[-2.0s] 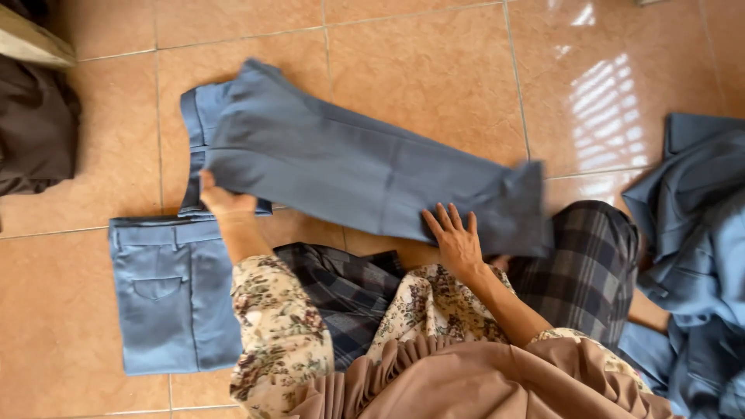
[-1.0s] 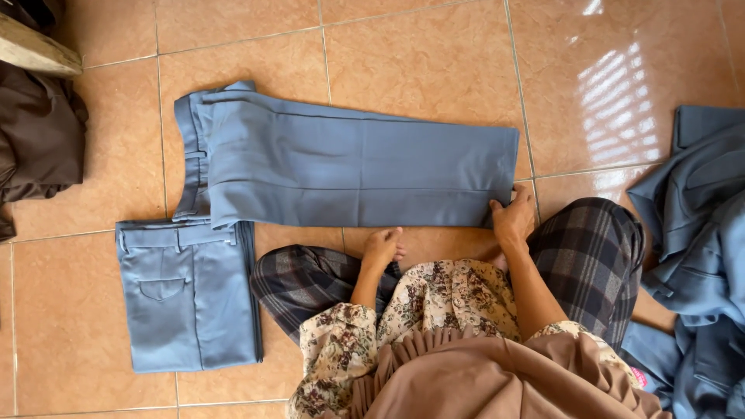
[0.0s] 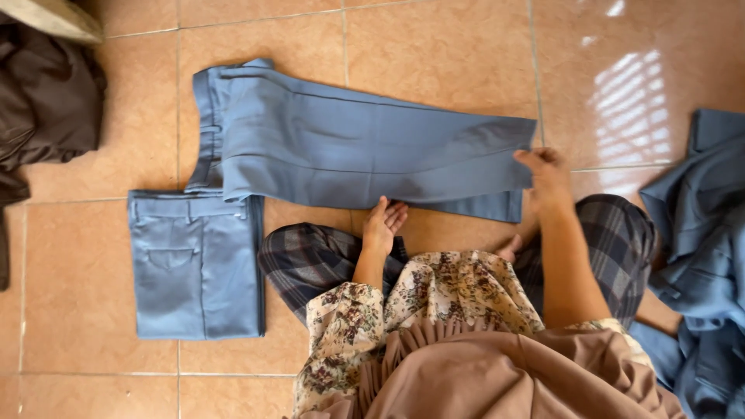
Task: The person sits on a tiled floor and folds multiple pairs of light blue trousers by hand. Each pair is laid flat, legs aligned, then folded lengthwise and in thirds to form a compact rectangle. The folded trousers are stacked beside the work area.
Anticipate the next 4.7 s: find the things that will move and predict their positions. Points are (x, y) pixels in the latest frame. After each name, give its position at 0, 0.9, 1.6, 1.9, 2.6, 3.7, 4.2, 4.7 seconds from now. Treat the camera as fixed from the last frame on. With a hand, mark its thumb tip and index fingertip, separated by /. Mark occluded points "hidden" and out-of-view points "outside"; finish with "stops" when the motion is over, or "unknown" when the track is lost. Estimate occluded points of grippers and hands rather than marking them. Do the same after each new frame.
light blue trousers: (355, 145) (355, 143) (357, 144) (357, 144) (354, 147) (445, 136) (439, 127) (436, 112)
left hand: (385, 194)/(390, 199) (330, 164)/(319, 170) (354, 180)/(312, 172) (432, 169)/(428, 148) (397, 162)/(381, 144) (397, 95)/(406, 81) (396, 71)/(395, 69) (514, 168)/(509, 151)
right hand: (517, 151)/(530, 154) (511, 189)/(514, 168) (500, 177)/(518, 152) (440, 171)/(450, 149) (504, 179)/(523, 180) (711, 104)/(703, 102) (699, 92)/(690, 82) (662, 27)/(638, 28)

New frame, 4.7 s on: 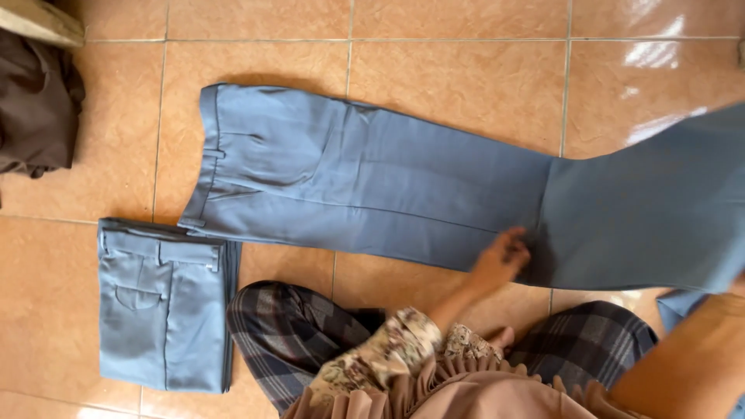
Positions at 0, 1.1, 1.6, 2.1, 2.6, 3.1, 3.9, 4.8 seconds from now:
light blue trousers: (442, 192) (373, 179) (376, 180) (416, 219) (434, 232) (425, 232) stops
left hand: (525, 253)/(522, 230) (452, 190)/(448, 166) (407, 215)/(395, 192) (447, 255)/(434, 229) (355, 221)/(377, 220) (347, 244)/(330, 229) (380, 248)/(367, 226) (373, 247)/(358, 225)
right hand: (739, 169)/(705, 151) (461, 196)/(474, 172) (533, 219)/(566, 204) (596, 264)/(593, 248) (396, 258)/(410, 226) (476, 267)/(488, 248) (426, 233)/(439, 208) (427, 280)/(433, 254)

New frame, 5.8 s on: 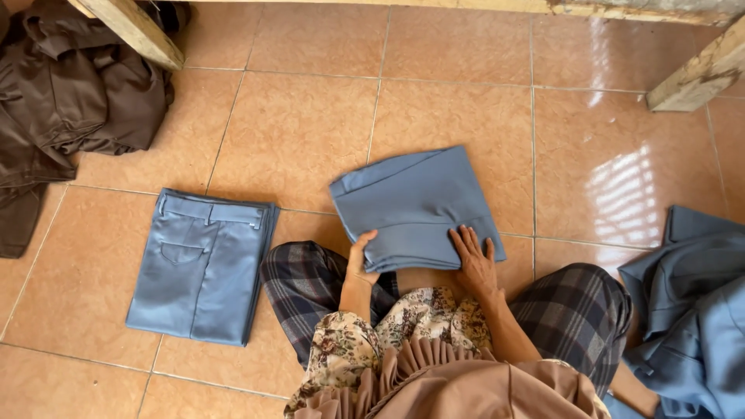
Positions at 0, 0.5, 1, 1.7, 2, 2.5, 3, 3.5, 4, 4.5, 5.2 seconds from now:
light blue trousers: (416, 209) (393, 183) (417, 194) (391, 205) (241, 194) (196, 264) (196, 263) (256, 211) stops
left hand: (375, 228)/(374, 231) (414, 155)/(394, 147) (409, 242)/(399, 255) (344, 220)/(339, 214) (187, 238)/(177, 235) (198, 334)/(182, 344) (202, 337)/(174, 357) (241, 247)/(206, 239) (322, 201)/(294, 182) (354, 200)/(331, 176) (548, 244)/(551, 211)
right hand: (449, 267)/(451, 230) (424, 247)/(430, 240) (438, 235)/(445, 243) (465, 180)/(465, 171) (308, 126)/(308, 110) (263, 219)/(280, 199) (268, 218)/(281, 194) (269, 227)/(260, 200) (349, 200)/(350, 171) (381, 198)/(390, 171) (558, 244)/(591, 230)

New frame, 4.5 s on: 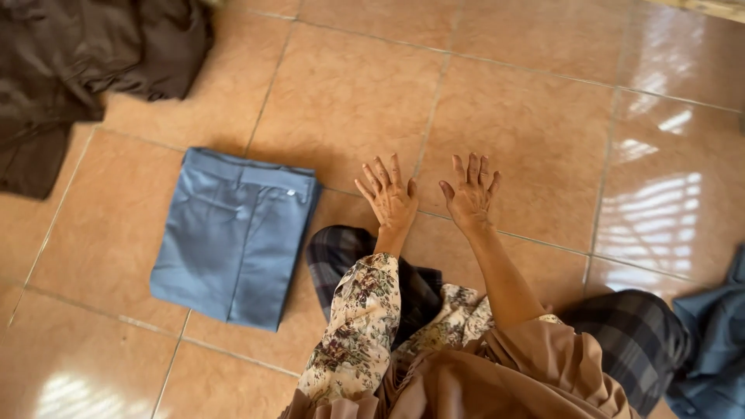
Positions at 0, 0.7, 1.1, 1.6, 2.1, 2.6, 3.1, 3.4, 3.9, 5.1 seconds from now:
light blue trousers: hidden outside outside outside outside outside outside outside outside (677, 304)
left hand: (413, 183)/(394, 155) (614, 257)/(625, 223) (726, 401)/outside outside (694, 284)/(681, 253) (638, 298)/(695, 293) (695, 271)/(684, 269) (631, 195)/(607, 188) (538, 216)/(517, 208) (513, 144)/(487, 125)
right hand: (441, 185)/(457, 157) (626, 259)/(668, 250) outside outside outside outside/(680, 412) outside (719, 201)/(742, 182) (571, 275)/(579, 263) (548, 267)/(566, 232)

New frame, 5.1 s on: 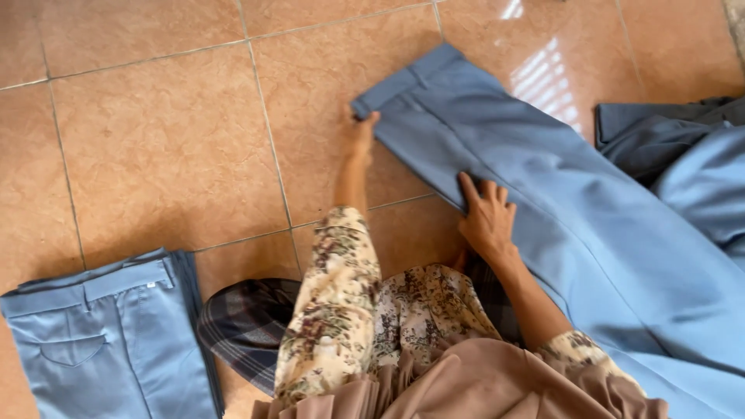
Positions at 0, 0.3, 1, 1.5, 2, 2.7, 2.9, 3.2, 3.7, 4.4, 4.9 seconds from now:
light blue trousers: (570, 221) (448, 172) (381, 185) (346, 173) (281, 192) (282, 190) (282, 186) (284, 196) (287, 195) (316, 176) (316, 176)
left hand: (377, 108)/(345, 99) (252, 168)/(214, 165) (195, 221)/(206, 237) (218, 194)/(235, 188) (124, 239)/(132, 250) (289, 238)/(288, 232) (279, 236)/(277, 233) (286, 254)/(290, 257) (294, 250)/(299, 248) (389, 176)/(384, 151) (375, 157)/(367, 134)
right hand: (462, 217)/(463, 177) (383, 219)/(367, 184) (308, 228)/(302, 223) (382, 227)/(366, 213) (390, 255)/(368, 227) (435, 202)/(447, 181) (443, 197)/(451, 175) (438, 233)/(451, 206) (434, 199)/(446, 191) (401, 163)/(403, 142) (414, 150)/(420, 128)

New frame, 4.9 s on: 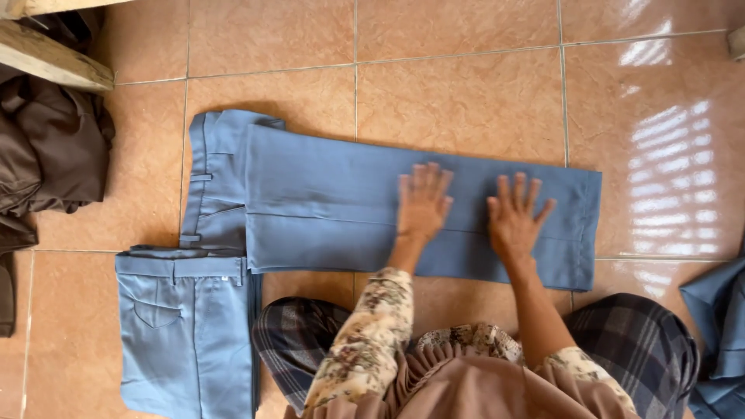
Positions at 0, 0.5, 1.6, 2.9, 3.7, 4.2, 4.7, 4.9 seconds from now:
light blue trousers: (384, 207) (384, 207) (438, 229) (400, 204) (400, 204) (399, 217) (446, 246) (436, 240)
left hand: (447, 197)/(445, 172) (367, 179)/(352, 159) (541, 275)/(540, 249) (455, 218)/(455, 194) (430, 218)/(424, 194) (417, 257)/(407, 234) (472, 255)/(482, 252) (353, 239)/(369, 242)
right hand: (491, 199)/(503, 178) (583, 195)/(606, 177) (719, 205)/(715, 169) (461, 214)/(471, 190) (548, 241)/(573, 225) (562, 258)/(564, 245) (470, 249)/(504, 211) (388, 273)/(400, 240)

